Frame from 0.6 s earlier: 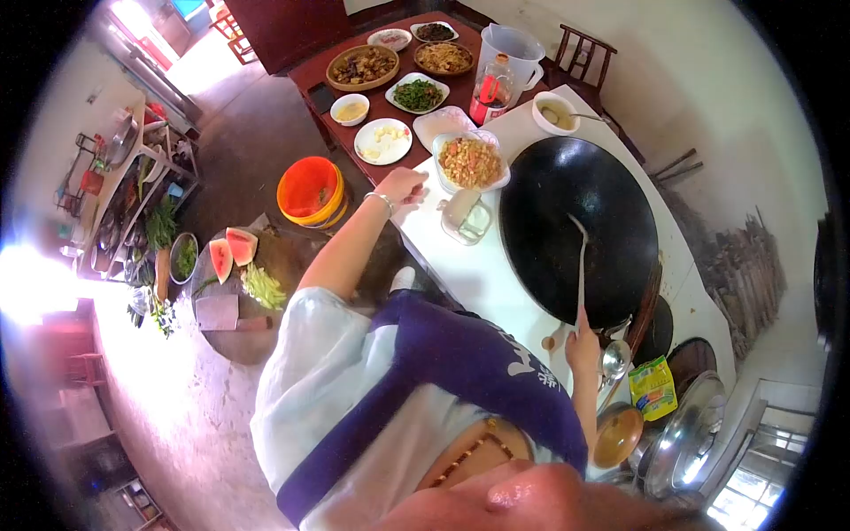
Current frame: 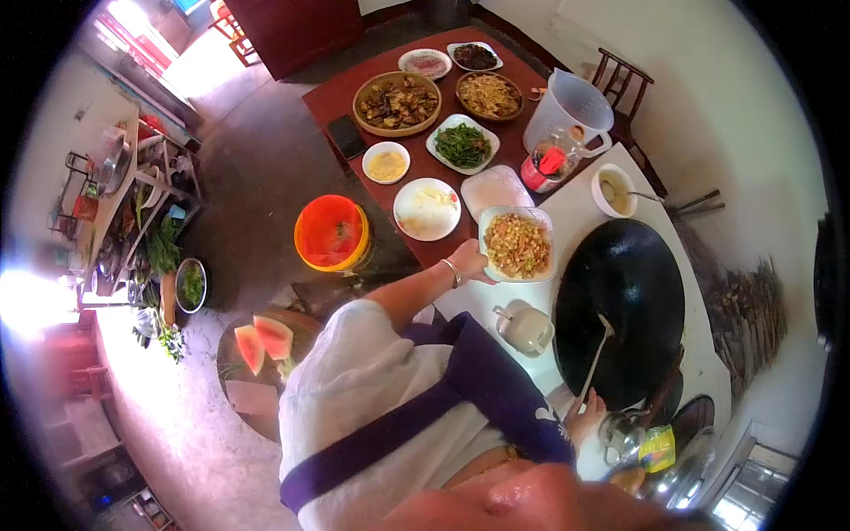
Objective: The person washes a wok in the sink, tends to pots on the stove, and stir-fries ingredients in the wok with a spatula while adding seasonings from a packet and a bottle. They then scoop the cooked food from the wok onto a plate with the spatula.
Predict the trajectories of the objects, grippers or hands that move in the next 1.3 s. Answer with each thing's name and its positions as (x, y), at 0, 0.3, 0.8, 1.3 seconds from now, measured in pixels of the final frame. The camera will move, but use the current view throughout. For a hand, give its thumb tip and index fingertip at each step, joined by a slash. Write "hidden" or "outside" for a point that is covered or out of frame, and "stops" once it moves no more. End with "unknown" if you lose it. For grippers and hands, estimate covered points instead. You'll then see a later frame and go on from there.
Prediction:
white square plate of diced stir-fry: (517, 244) (450, 180) (332, 72) (339, 86)
long metal spatula: (594, 364) (595, 351) (593, 338) (597, 333)
left hand: (485, 263)/(491, 252) (422, 199)/(428, 186) (330, 96)/(330, 92) (337, 103)/(337, 100)
right hand: (580, 401)/(594, 389) (577, 384)/(589, 372) (567, 367)/(575, 359) (573, 357)/(580, 352)

